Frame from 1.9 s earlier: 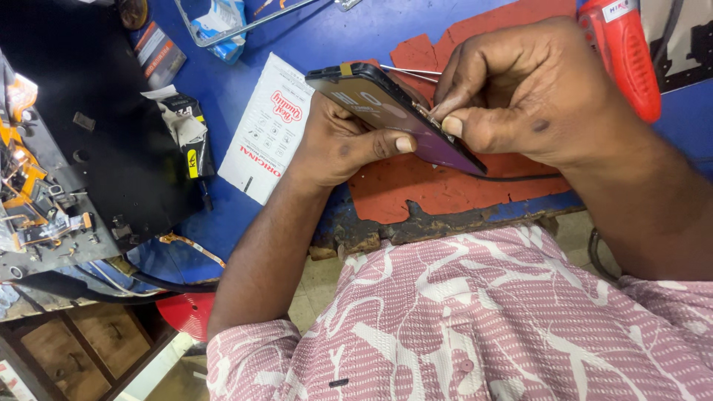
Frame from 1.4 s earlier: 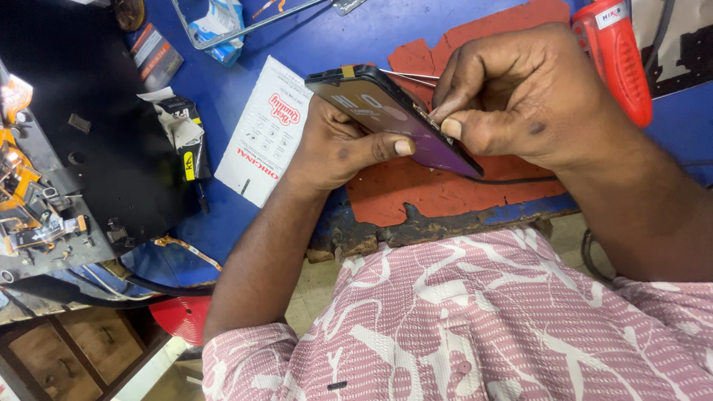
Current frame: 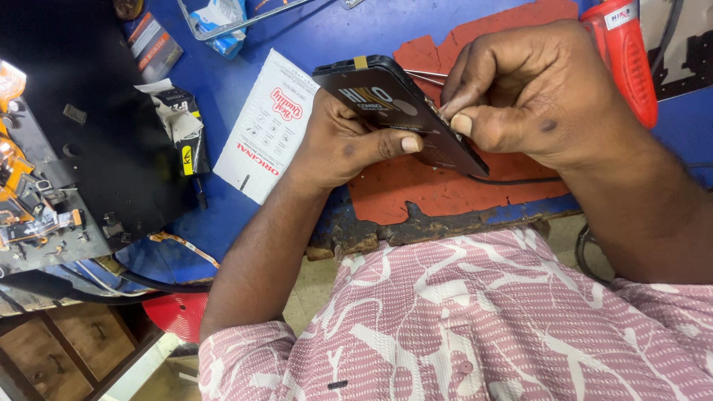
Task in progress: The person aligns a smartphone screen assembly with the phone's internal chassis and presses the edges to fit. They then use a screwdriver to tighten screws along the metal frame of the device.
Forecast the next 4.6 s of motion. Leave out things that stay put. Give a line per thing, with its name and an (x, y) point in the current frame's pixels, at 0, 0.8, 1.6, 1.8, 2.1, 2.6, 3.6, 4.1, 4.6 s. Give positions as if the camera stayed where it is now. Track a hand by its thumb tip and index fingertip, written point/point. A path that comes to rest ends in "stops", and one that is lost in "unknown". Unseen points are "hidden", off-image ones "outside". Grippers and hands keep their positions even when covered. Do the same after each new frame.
black Vivo smartphone with open back: (401, 111) (401, 109) (399, 109) (400, 108) (400, 107) (401, 107) (401, 106) (391, 94) (380, 73)
left hand: (419, 143)/(418, 117) (418, 143)/(416, 118) (418, 141)/(417, 115) (418, 139)/(416, 112) (419, 141)/(417, 110) (418, 139)/(417, 109) (419, 140)/(419, 110) (411, 127)/(410, 94) (401, 92)/(398, 67)
right hand: (465, 133)/(474, 116) (460, 124)/(477, 116) (459, 121)/(474, 114) (460, 121)/(474, 114) (461, 121)/(473, 111) (461, 118)/(476, 114) (462, 118)/(474, 108) (465, 76)/(459, 74) (431, 97)/(432, 69)

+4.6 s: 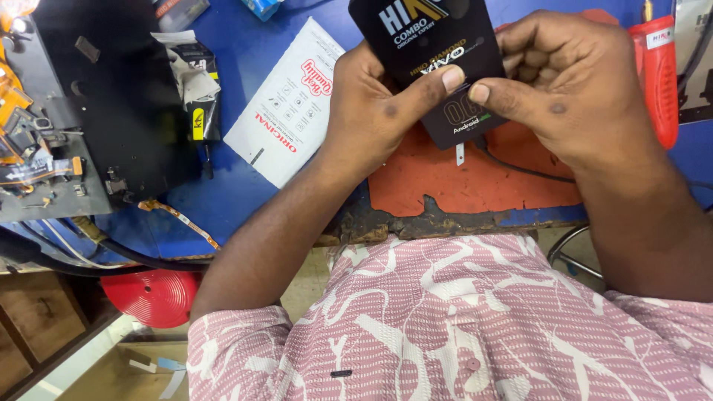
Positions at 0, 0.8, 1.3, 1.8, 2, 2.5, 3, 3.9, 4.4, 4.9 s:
left hand: (454, 77)/(450, 53) (397, 37)/(398, 13) (396, 40)/(397, 15) (398, 42)/(399, 18) (398, 43)/(399, 19) (399, 42)/(400, 18) (399, 41)/(401, 20) (399, 41)/(400, 20) (400, 39)/(399, 19) (398, 35)/(397, 12)
right hand: (479, 87)/(485, 59) (477, 98)/(495, 83) (477, 101)/(492, 83) (479, 102)/(494, 82) (479, 102)/(494, 83) (481, 101)/(494, 80) (482, 102)/(493, 77) (481, 103)/(494, 77) (479, 101)/(494, 82) (476, 94)/(487, 73)

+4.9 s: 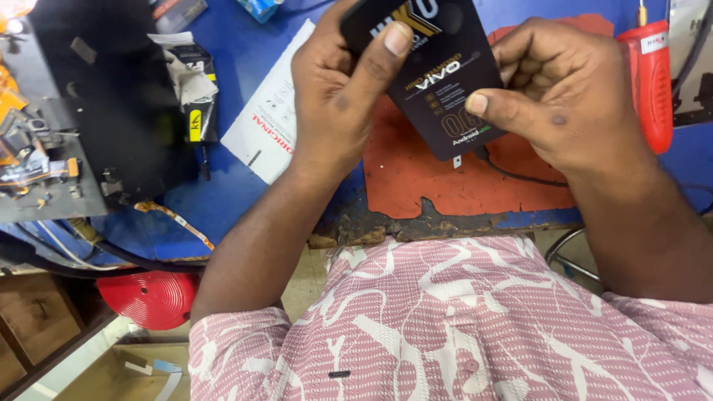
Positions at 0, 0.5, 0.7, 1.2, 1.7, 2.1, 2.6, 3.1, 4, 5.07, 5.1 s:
black Vivo smartphone with open back: (431, 69) (434, 73) (435, 73) (436, 76) (426, 70) (430, 88) (412, 72) (439, 38) (445, 14) outside outside
left hand: (397, 38)/(396, 15) (411, 54)/(405, 23) (408, 56)/(404, 17) (398, 53)/(399, 1) (398, 57)/(392, 4) (405, 62)/(404, 37) (355, 33)/(350, 12) (396, 35)/outside (448, 58)/(450, 30) (460, 68)/outside (462, 79)/outside
right hand: (474, 97)/(485, 76) (474, 102)/(481, 80) (476, 103)/(484, 76) (477, 100)/(478, 72) (477, 96)/(494, 76) (472, 103)/(493, 91) (467, 99)/(487, 81) (495, 86)/(505, 59) (485, 72)/(495, 55) (486, 47)/(520, 23) (485, 51)/(518, 31)

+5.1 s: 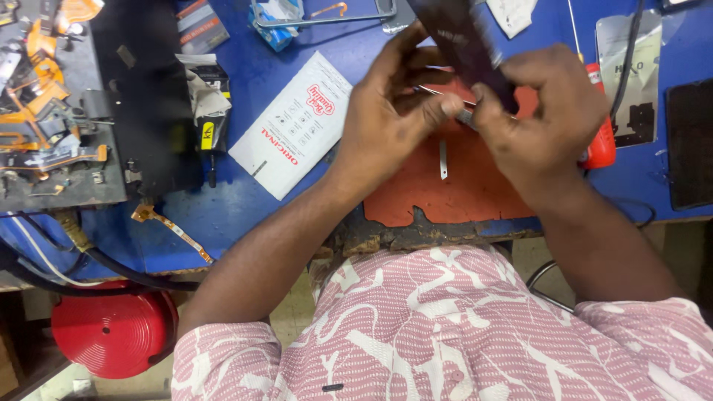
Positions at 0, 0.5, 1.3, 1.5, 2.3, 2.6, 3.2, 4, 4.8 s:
black Vivo smartphone with open back: (462, 45) (399, 74) (351, 112) (326, 182) (369, 190) (435, 174) (454, 187) (402, 163) (411, 119)
black charging cable: (494, 185) (494, 185) (494, 185) (494, 185) (459, 249) (506, 245) (518, 222) (483, 243) (501, 150)
metal tweezers: (437, 94) (449, 97) (465, 101) (462, 89) (503, 82) stops
purple-handled brush: (470, 121) (475, 120) (481, 120) (487, 116) (515, 165) stops
left hand: (459, 108)/(430, 29) (433, 85)/(436, 34) (396, 137)/(394, 75) (361, 185)/(351, 134) (366, 187)/(389, 149) (380, 155)/(447, 140) (373, 182)/(489, 170) (351, 138)/(407, 104) (415, 171)/(369, 96)
right hand: (472, 90)/(499, 76) (418, 147)/(441, 116) (485, 142)/(483, 114) (490, 121)/(489, 107) (471, 257)/(477, 234) (513, 238)/(522, 217) (513, 225)/(525, 200) (496, 263)/(501, 242) (448, 153)/(458, 127)

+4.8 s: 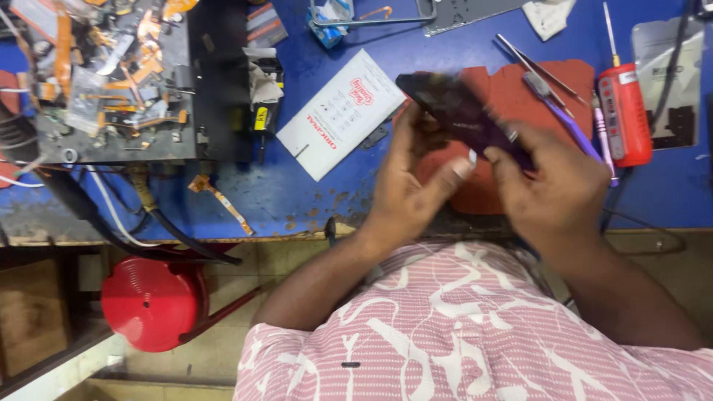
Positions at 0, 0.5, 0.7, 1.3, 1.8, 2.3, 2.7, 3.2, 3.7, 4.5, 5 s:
black Vivo smartphone with open back: (462, 117) (493, 95) (505, 74) (500, 46) (509, 39) (497, 47) (500, 41) (494, 52) (494, 49) (542, 36) (518, 47)
left hand: (464, 163)/(427, 95) (472, 69)/(472, 52) (479, 47)/(479, 33) (471, 41)/(469, 19) (491, 55)/(492, 28) (483, 59)/(487, 32) (482, 59)/(478, 23) (459, 30)/(458, 12) (455, 26)/(455, 14) (523, 116)/(510, 33) (488, 59)/(477, 94)
right hand: (493, 152)/(505, 127) (516, 133)/(510, 106) (525, 113)/(521, 83) (527, 81)/(530, 45) (531, 74)/(535, 36) (512, 84)/(517, 43) (510, 76)/(518, 36) (506, 83)/(514, 46) (507, 84)/(514, 51) (554, 48)/(552, 19) (529, 69)/(534, 34)

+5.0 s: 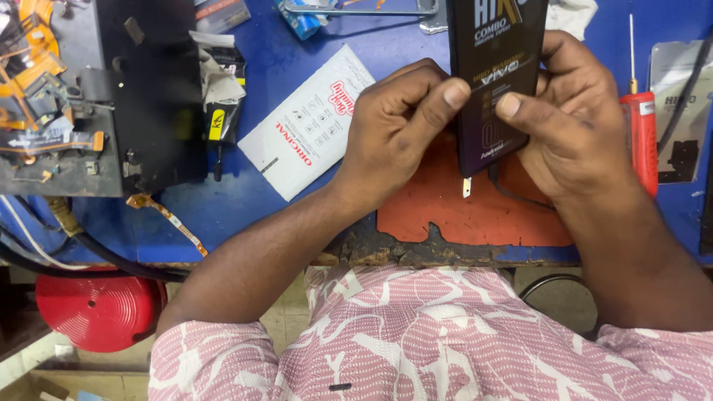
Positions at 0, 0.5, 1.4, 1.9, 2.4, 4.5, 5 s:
black Vivo smartphone with open back: (496, 76) (547, 66) (456, 85) (470, 121) (585, 111) (456, 170) (456, 170)
grey-blue phone frame: (362, 6) hidden hidden hidden hidden (488, 91) (407, 132)
left hand: (460, 91)/(448, 125) outside/(334, 38) (478, 115)/(476, 82) (469, 170)/(474, 128) (445, 163)/(459, 148) (419, 95)/(441, 73) (433, 170)/(337, 78)
right hand: (507, 101)/(514, 59) (538, 83)/(562, 44) (489, 121)/(494, 104) (488, 179)/(507, 120) (556, 158)/(567, 126) (524, 130)/(532, 102) (446, 198)/(463, 170)

